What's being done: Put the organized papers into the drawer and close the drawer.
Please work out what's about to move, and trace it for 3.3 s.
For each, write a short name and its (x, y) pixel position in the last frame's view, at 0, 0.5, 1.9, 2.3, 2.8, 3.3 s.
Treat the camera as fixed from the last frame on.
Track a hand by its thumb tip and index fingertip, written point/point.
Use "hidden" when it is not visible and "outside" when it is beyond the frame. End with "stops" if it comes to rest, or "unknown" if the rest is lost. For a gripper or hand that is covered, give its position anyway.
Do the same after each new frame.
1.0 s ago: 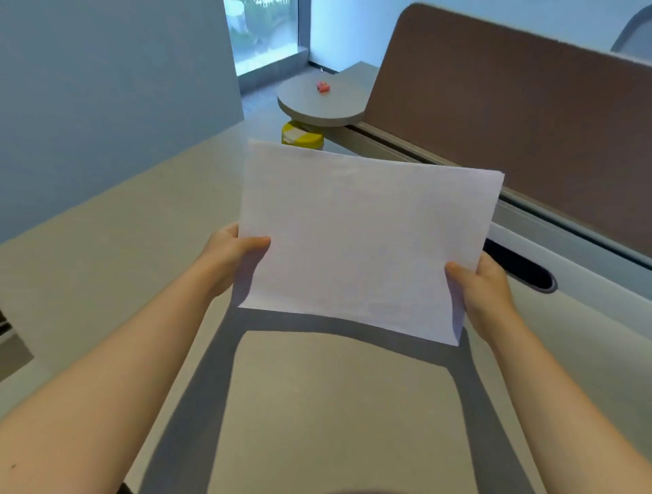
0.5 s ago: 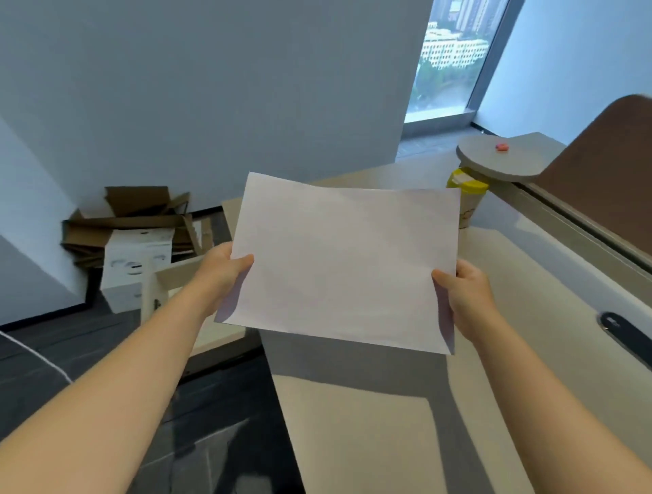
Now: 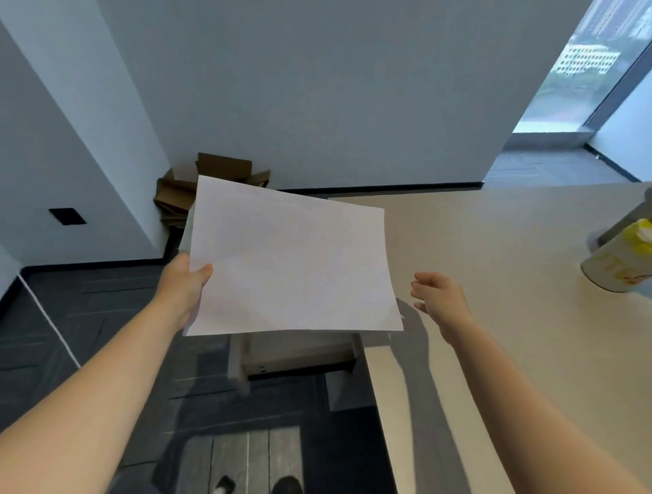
stack of white papers: (292, 263) (248, 260) (309, 307) (309, 307) hidden hidden
light wooden drawer: (295, 346) (295, 346) (295, 346) (298, 295) (330, 292) (343, 299)
left hand: (211, 264)/(210, 253) (184, 271)/(182, 268) (261, 300)/(248, 285) (261, 305)/(264, 311) (322, 306)/(324, 297) (342, 308)/(350, 303)
right hand: (413, 284)/(413, 275) (362, 283)/(368, 272) (358, 273)/(363, 252) stops

